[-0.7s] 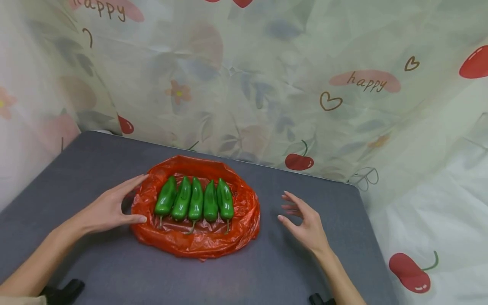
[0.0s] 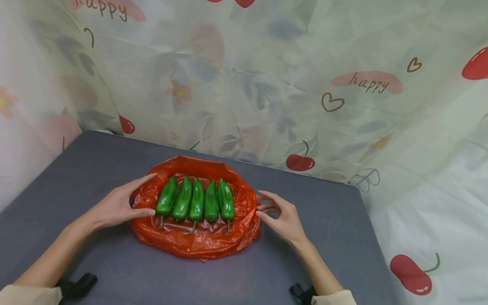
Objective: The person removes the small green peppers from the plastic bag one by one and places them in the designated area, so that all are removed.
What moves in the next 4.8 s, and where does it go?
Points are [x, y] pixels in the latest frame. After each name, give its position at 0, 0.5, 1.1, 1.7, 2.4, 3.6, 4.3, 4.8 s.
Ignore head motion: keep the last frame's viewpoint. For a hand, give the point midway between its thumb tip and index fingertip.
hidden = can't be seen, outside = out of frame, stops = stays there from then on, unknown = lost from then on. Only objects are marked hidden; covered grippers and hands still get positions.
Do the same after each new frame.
small green pepper: [226, 201] [226, 201] [226, 201] [225, 200] [226, 200] [232, 194] [252, 192] [269, 189]
right hand: [258, 201] [243, 201] [232, 203] [225, 201] [224, 201] [234, 199] [252, 197] [268, 194]

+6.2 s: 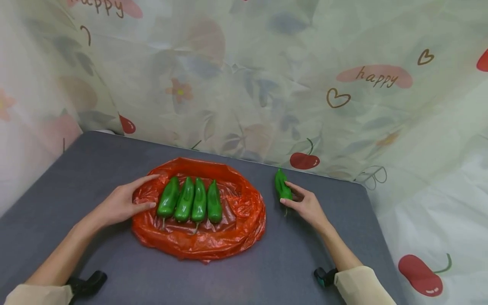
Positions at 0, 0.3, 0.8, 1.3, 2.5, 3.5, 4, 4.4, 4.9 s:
right hand: [281, 189] [281, 189] [282, 189] [283, 190] [282, 188] [258, 189] [247, 192] [236, 195] [226, 195]

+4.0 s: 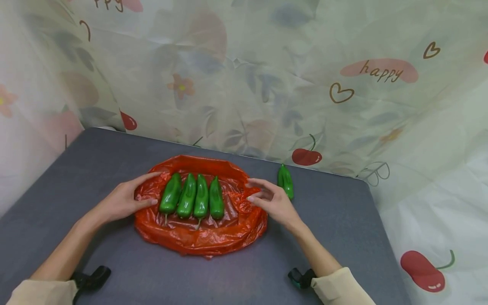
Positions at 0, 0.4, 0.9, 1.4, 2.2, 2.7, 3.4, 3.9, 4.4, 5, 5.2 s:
right hand: [249, 188] [238, 192] [229, 192] [220, 195] [217, 198] [216, 199] [214, 202] [213, 202] [211, 203] [216, 202] [215, 201]

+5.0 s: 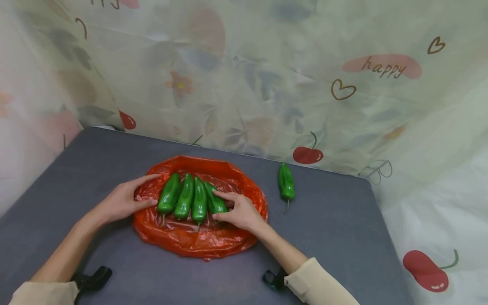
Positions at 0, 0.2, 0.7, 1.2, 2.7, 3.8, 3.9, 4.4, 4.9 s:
small green pepper: [216, 201] [216, 200] [223, 197] [240, 194] [304, 185] [314, 182] [314, 182] [310, 185] [311, 185]
right hand: [216, 202] [215, 201] [223, 198] [238, 195] [297, 185] [307, 182] [307, 183] stops

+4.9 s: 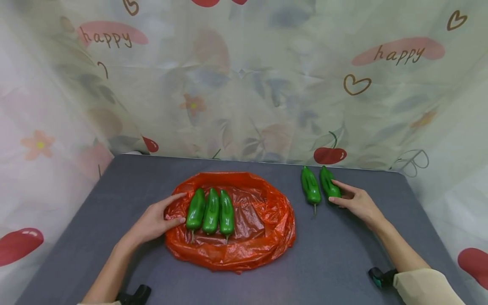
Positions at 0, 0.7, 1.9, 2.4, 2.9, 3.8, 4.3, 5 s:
right hand: [328, 187] [334, 185] [313, 185] [292, 189] [272, 194] [246, 206] [235, 210] [226, 214]

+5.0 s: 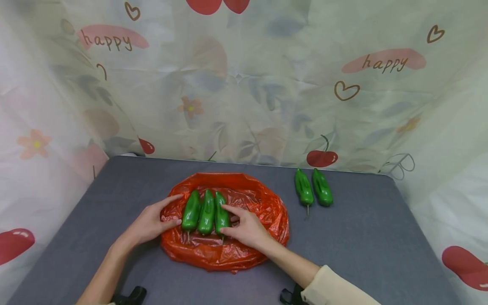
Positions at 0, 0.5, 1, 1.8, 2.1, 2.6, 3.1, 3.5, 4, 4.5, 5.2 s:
small green pepper: [222, 214] [221, 214] [222, 212] [222, 207] [224, 200] [240, 194] [259, 194] [283, 191] [308, 188] [325, 185] [339, 184]
right hand: [222, 214] [219, 216] [219, 214] [221, 210] [224, 204] [240, 199] [259, 197] [281, 195] [306, 191] [322, 187] [336, 185]

